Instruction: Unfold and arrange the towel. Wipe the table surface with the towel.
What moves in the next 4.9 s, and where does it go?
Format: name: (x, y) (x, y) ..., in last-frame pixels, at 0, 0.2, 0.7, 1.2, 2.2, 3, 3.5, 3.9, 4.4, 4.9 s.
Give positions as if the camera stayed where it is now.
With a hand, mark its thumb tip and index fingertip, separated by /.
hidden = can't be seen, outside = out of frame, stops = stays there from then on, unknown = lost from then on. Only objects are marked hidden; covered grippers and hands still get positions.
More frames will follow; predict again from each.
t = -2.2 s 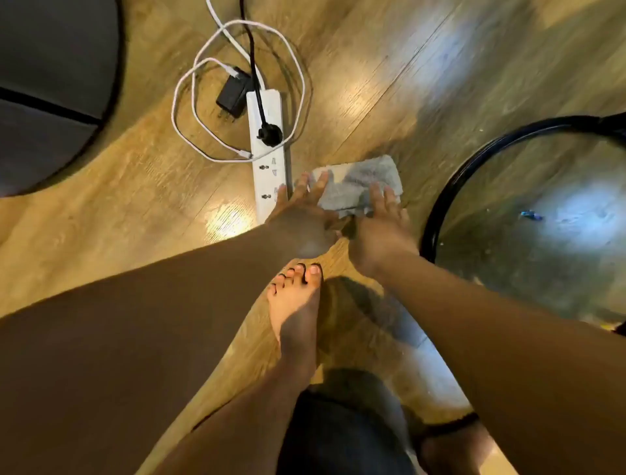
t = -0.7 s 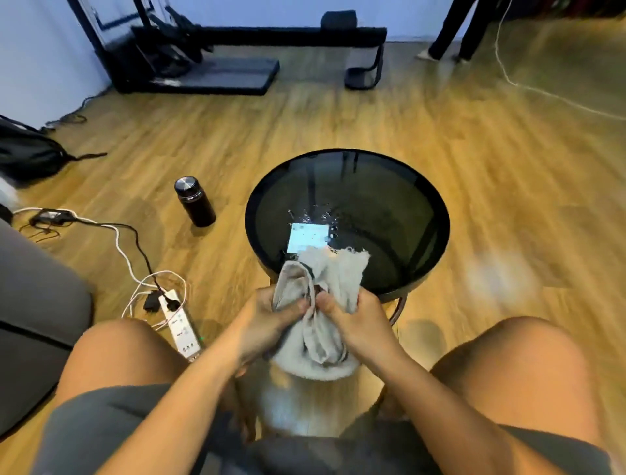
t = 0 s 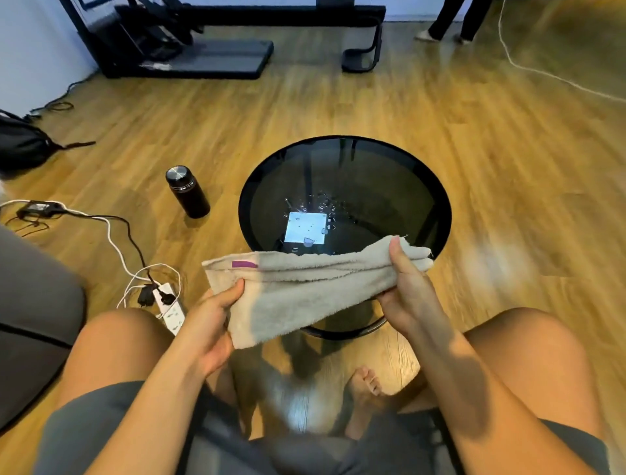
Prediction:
light gray towel: (313, 286) (318, 283) (305, 286) (283, 291) (312, 277) (391, 251) (315, 250) (360, 250) (317, 243) (358, 238)
left hand: (246, 282)/(257, 270) (238, 277)/(253, 273) (219, 281)/(200, 250) (186, 251)/(194, 244) (301, 275)/(309, 280) (291, 227)/(283, 212) (282, 222)/(280, 210) (279, 222)/(278, 211) stops
right hand: (389, 241)/(379, 245) (387, 243)/(375, 244) (377, 268)/(398, 228) (364, 314)/(348, 281) (313, 286)/(310, 281) (397, 267)/(411, 255) (302, 269)/(316, 246) (375, 251)/(382, 240) (317, 248)/(323, 233) (376, 239)/(375, 225)

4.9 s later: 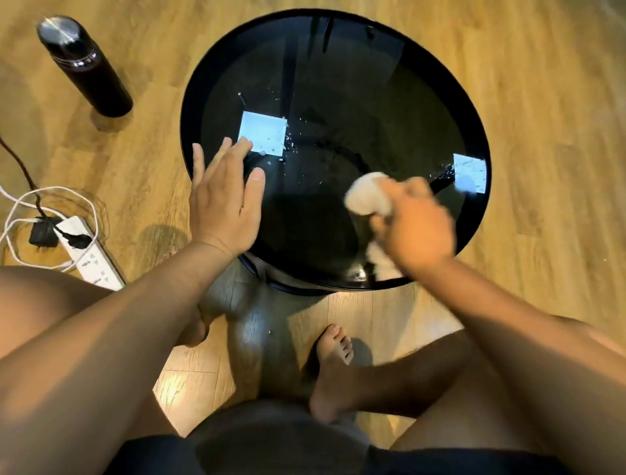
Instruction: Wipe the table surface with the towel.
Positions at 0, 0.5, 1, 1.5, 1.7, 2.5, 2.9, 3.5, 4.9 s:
light gray towel: (372, 204) (387, 218) (316, 279) (259, 387) (332, 327) (303, 281) (420, 248) (172, 237) (195, 85)
round black glass table: (335, 149) (335, 149) (340, 156) (310, 225) (306, 220) stops
left hand: (251, 167)/(248, 146) (274, 178)/(251, 144) (273, 213)/(247, 170) (214, 297)/(188, 248) (205, 270)/(179, 229) (194, 266)/(171, 225) (193, 260)/(157, 219) (93, 215)/(97, 201) (133, 205)/(108, 185)
right hand: (399, 211)/(398, 186) (388, 234)/(394, 208) (311, 293)/(318, 258) (250, 403)/(248, 346) (336, 327)/(330, 287) (314, 285)/(308, 252) (423, 247)/(425, 224) (194, 255)/(173, 229) (202, 90)/(190, 63)

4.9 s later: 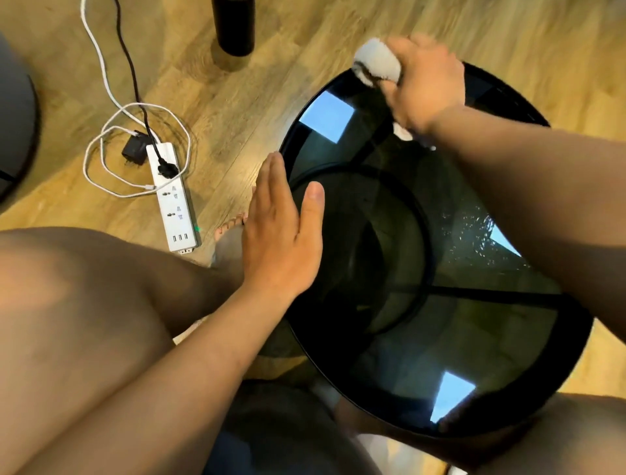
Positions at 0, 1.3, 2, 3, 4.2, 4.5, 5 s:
light gray towel: (379, 69) (463, 438) outside (391, 339) (469, 387) (573, 356) (366, 346)
left hand: (311, 185)/(278, 148) (393, 403)/(413, 415) outside/(574, 414) (388, 287)/(370, 226) (357, 247)/(348, 201) (358, 245)/(349, 203) (355, 250)/(347, 209)
right hand: (387, 76)/(386, 43) (482, 442)/(489, 408) outside/(596, 435) (378, 374)/(394, 333) (483, 410)/(488, 374) (560, 361)/(582, 352) (373, 360)/(388, 327)

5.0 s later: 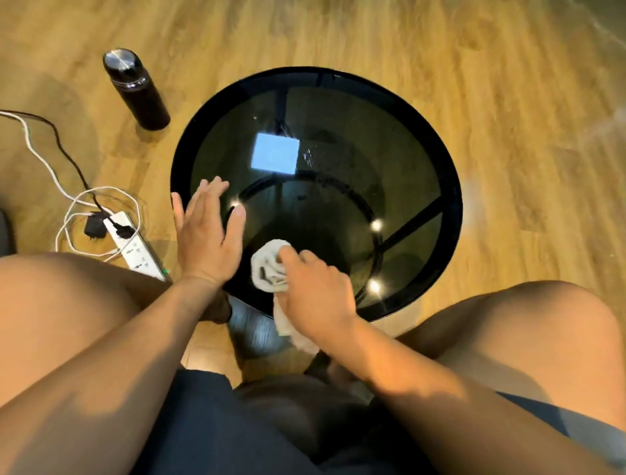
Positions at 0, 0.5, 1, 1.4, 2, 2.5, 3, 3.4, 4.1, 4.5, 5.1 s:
light gray towel: (273, 274) (424, 190) (270, 237) (434, 175) (308, 205) (364, 167) (313, 180) (404, 149) (411, 147) (338, 135) (401, 131)
left hand: (233, 207)/(225, 186) (232, 203)/(225, 182) (217, 205)/(208, 179) (221, 202)/(210, 178) (216, 202)/(201, 179) (213, 198)/(196, 176) (207, 200)/(183, 179) (206, 200)/(178, 181) stops
right hand: (282, 282)/(286, 255) (420, 193)/(422, 183) (285, 243)/(278, 220) (431, 176)/(434, 171) (311, 202)/(307, 197) (347, 173)/(354, 168) (311, 179)/(311, 182) (402, 144)/(402, 141) (413, 145)/(416, 143) (329, 138)/(328, 134) (399, 127)/(408, 131)

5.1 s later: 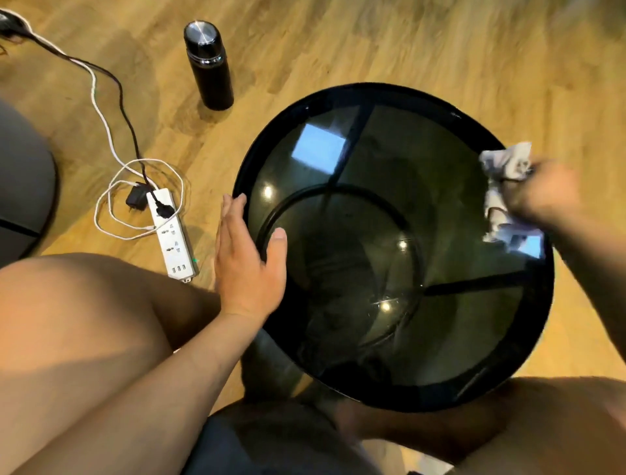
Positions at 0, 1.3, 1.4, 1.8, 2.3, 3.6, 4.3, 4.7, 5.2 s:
light gray towel: (505, 188) (430, 137) (363, 115) (318, 166) (461, 211) (302, 301) (506, 250) (436, 341) (346, 284)
left hand: (276, 229)/(242, 196) (310, 223)/(297, 179) (306, 218)/(291, 175) (297, 214)/(275, 168) (293, 209)/(272, 167) (285, 202)/(268, 167) (287, 204)/(272, 171) (280, 198)/(266, 165) (330, 205)/(335, 209)
right hand: (506, 185)/(512, 189) (432, 135)/(431, 134) (361, 131)/(356, 127) (356, 180)/(336, 161) (457, 228)/(456, 213) (296, 332)/(294, 290) (534, 290)/(513, 250) (425, 359)/(436, 334) (361, 281)/(353, 243)

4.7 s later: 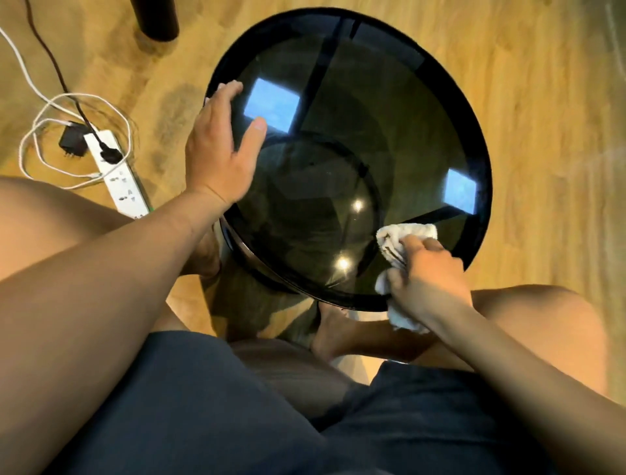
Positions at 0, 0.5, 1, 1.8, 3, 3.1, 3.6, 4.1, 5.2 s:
light gray towel: (401, 253) (326, 197) (373, 244) (365, 152) (241, 156) (267, 217) (383, 219) (425, 246) (478, 202)
left hand: (256, 117)/(238, 85) (314, 110)/(314, 126) (364, 240)/(385, 192) (234, 116)/(204, 88) (219, 99)/(207, 74) (236, 120)/(225, 90) (256, 138)/(237, 101) (264, 155)/(243, 113) (271, 154)/(246, 105)
right hand: (392, 267)/(401, 248) (342, 191)/(332, 159) (390, 244)/(422, 177) (348, 182)/(356, 151) (228, 205)/(224, 173) (293, 267)/(281, 230) (374, 246)/(380, 221) (439, 255)/(442, 235) (475, 203)/(479, 182)

